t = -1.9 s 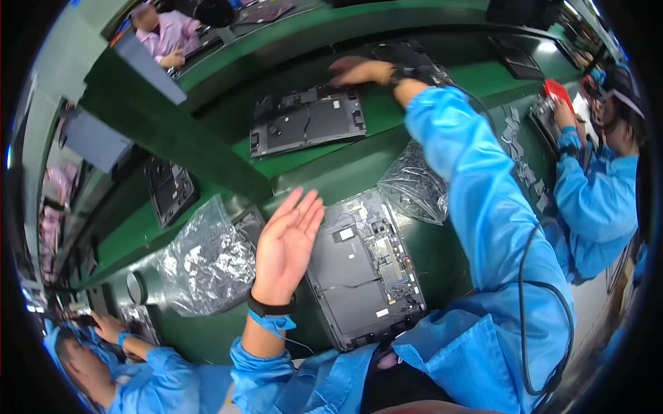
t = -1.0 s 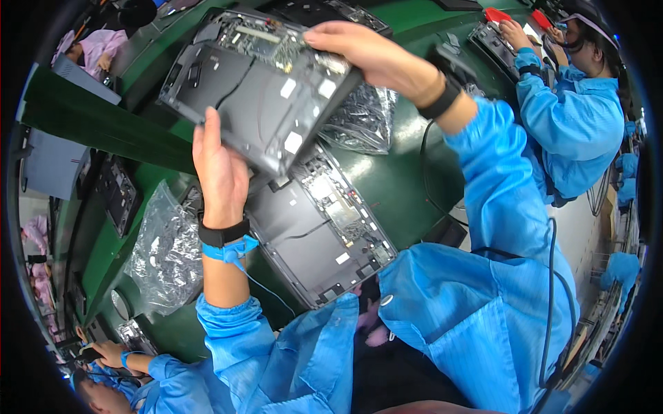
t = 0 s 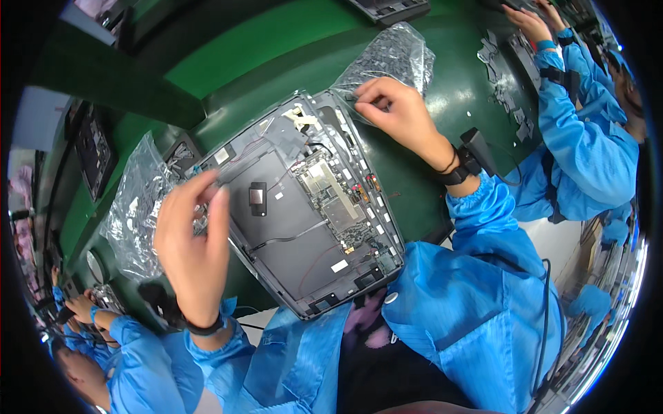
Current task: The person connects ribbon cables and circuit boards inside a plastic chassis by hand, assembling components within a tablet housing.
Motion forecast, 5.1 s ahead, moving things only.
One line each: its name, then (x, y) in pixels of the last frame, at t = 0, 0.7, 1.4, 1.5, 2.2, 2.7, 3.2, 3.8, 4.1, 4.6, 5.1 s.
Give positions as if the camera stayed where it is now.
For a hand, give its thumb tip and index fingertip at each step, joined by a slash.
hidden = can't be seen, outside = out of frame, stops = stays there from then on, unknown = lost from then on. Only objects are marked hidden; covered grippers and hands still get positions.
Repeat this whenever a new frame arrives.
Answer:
open gray tablet chassis with circuit board: (298, 207) (295, 208) (289, 216) (293, 205) (288, 217) (295, 218) stops
tiny thin gray button strip: hidden hidden hidden hidden hidden hidden hidden (200, 212) (215, 168) (248, 96) (269, 108)
left hand: (208, 204)/(204, 188) (199, 214)/(192, 203) (195, 220)/(187, 207) (191, 207)/(185, 195) (174, 178)/(170, 166) (169, 171)/(165, 165) (157, 176)/(155, 173) (189, 210)/(210, 222) (236, 191)/(237, 173) (230, 105)/(233, 93) (255, 118)/(253, 108)
right hand: (356, 109)/(360, 108) (300, 108)/(306, 100) (299, 93)/(289, 91) (310, 90)/(303, 85) (308, 108)/(318, 103) (328, 109)/(322, 98) (334, 113)/(326, 105) (196, 197)/(185, 192) (229, 167)/(234, 169) (274, 92)/(278, 79) (288, 110)/(288, 102)

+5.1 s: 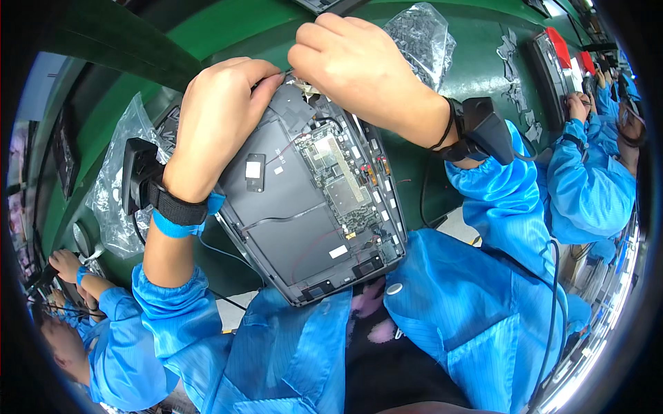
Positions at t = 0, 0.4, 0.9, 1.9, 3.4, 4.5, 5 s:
small flat gray cover plate: (291, 109) (291, 109) (291, 109) (288, 113) (302, 94) (304, 107) (301, 90)
left hand: (271, 81)/(269, 71) (273, 85)/(266, 83) (274, 81)/(276, 73) (280, 72)/(279, 60) (274, 86)/(283, 71) (286, 78)/(292, 59) (269, 85)/(274, 72)
right hand: (307, 77)/(308, 69) (310, 75)/(308, 68) (319, 70)/(317, 63) (338, 139)/(324, 121) (338, 127)/(334, 116) (334, 150)/(343, 142) (332, 134)/(335, 126)

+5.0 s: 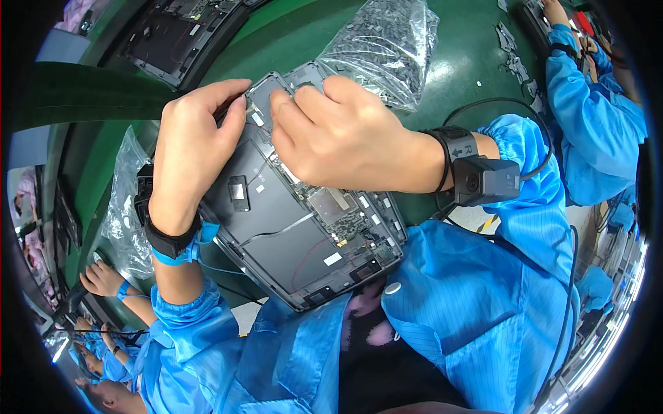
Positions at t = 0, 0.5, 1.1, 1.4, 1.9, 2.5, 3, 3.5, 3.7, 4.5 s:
small flat gray cover plate: (264, 98) (266, 97) (262, 118) (267, 126) (284, 149) (279, 143) (273, 155) (288, 165) (289, 165) (285, 176)
left hand: (240, 100)/(243, 86) (239, 102)/(244, 83) (230, 114)/(227, 100) (246, 130)/(246, 108) (258, 167)/(262, 126) (256, 157)/(254, 132) (271, 165)/(240, 95) (279, 172)/(272, 160) (281, 174)/(274, 162) (281, 183)/(273, 166)
right hand: (307, 136)/(309, 127) (306, 128)/(297, 114) (319, 141)/(313, 131) (322, 159)/(316, 148) (329, 182)/(335, 171) (320, 174)/(323, 164) (292, 150)/(287, 137) (298, 153)/(295, 152) (301, 154)/(298, 152) (311, 174)/(307, 167)

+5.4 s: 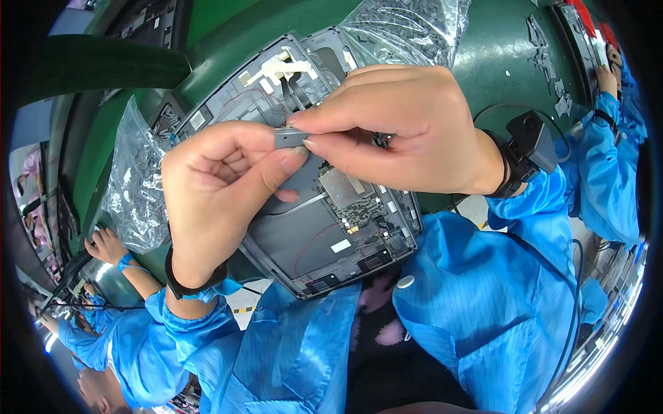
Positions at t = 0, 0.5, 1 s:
small flat gray cover plate: (291, 139) (314, 113) (299, 69)
left hand: (289, 158)/(283, 140) (294, 125)/(297, 99) (296, 89)/(293, 99)
right hand: (322, 142)/(296, 121) (336, 112)/(313, 74) (342, 67)/(326, 51)

